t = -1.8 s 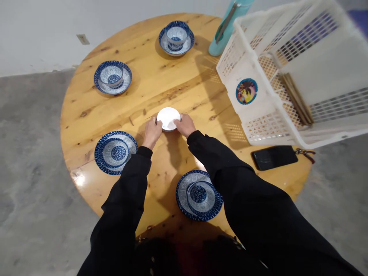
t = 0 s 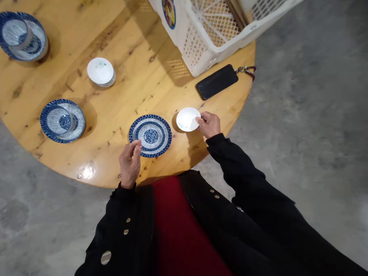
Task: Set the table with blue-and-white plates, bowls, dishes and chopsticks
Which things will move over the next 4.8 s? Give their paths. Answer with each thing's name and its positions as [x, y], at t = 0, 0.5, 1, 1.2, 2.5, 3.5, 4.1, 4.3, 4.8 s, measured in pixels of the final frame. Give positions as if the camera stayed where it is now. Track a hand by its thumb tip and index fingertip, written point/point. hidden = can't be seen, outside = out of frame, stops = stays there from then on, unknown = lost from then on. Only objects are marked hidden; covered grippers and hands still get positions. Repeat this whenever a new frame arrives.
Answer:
small white dish: [154, 102] [185, 119] [185, 121] [185, 121] [185, 120] [184, 122] [183, 126] stops
left hand: [139, 146]/[142, 143] [143, 150]/[146, 147] [144, 152]/[146, 148] [143, 152]/[146, 148] [148, 155]/[148, 151] [148, 157]/[149, 153] [138, 173]/[140, 169] [140, 183]/[141, 179] [100, 215]/[107, 204]

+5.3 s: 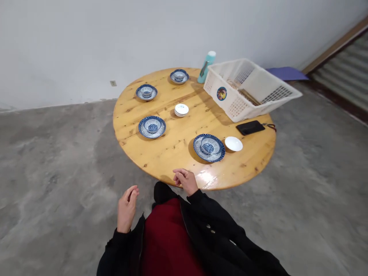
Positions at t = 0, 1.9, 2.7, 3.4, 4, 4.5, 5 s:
small white dish: [182, 109] [191, 105] [173, 135] [173, 132] stops
left hand: [136, 190]/[137, 188] [137, 121]/[139, 124] [162, 140]/[168, 138] [163, 140]/[169, 138] [163, 141]/[168, 138] [153, 144]/[157, 148] [153, 144]/[156, 148]
right hand: [176, 173]/[174, 173] [193, 108]/[193, 110] [177, 141]/[176, 143] stops

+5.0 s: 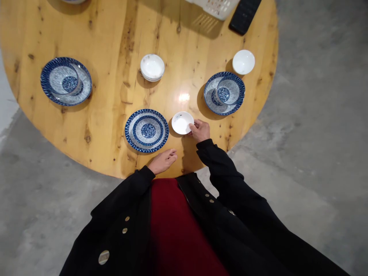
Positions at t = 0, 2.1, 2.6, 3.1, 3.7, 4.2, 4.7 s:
small white dish: [152, 67] [131, 87] [109, 116] [109, 117] [105, 116] stops
left hand: [177, 156]/[179, 152] [125, 97]/[130, 97] [103, 124]/[106, 126] [105, 123]/[106, 128] [94, 125]/[99, 133] [72, 177]/[79, 176] [101, 224]/[107, 216]

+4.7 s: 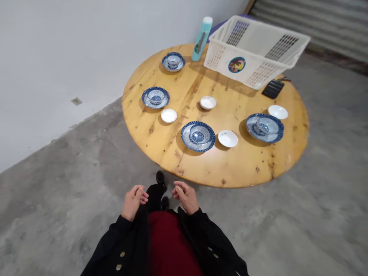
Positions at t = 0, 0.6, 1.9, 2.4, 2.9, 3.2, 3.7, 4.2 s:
small white dish: [208, 103] [208, 103] hidden [175, 90] [164, 82] [163, 81] [162, 76] [163, 62]
left hand: [145, 186]/[145, 188] [103, 159]/[107, 163] [128, 80]/[129, 88] [150, 72]/[150, 77] [157, 73]/[156, 74] [157, 72]/[156, 73] [157, 72]/[156, 73] [141, 65]/[142, 70]
right hand: [175, 185]/[173, 184] [132, 162]/[131, 162] unknown

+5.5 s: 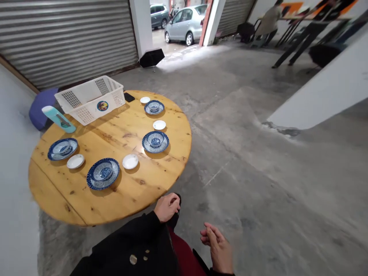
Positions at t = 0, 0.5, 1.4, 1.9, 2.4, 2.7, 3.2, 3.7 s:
left hand: [178, 201]/[179, 203] [202, 157]/[203, 160] [213, 117]/[214, 120] [195, 93]/[197, 95] [182, 91]/[183, 92] [172, 82]/[172, 85] [160, 82]/[161, 86] [154, 85]/[156, 88]
right hand: [208, 225]/[204, 224] [232, 176]/[228, 182] [237, 108]/[233, 115] [221, 90]/[221, 98] [194, 84]/[193, 90] [178, 74]/[178, 79] [159, 74]/[160, 80] [119, 63]/[117, 67]

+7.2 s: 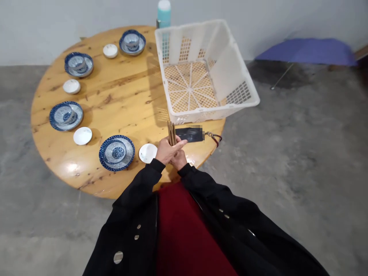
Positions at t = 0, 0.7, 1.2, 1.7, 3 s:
bundle of wooden chopsticks: [173, 140] [149, 165] [174, 166] [173, 159] [155, 163]
left hand: [188, 142]/[180, 145] [150, 158]/[155, 160] [180, 168]/[182, 166] [182, 162]/[179, 162] [154, 154]/[162, 153]
right hand: [163, 152]/[169, 155] [148, 176]/[152, 181] [165, 166]/[163, 166] unknown

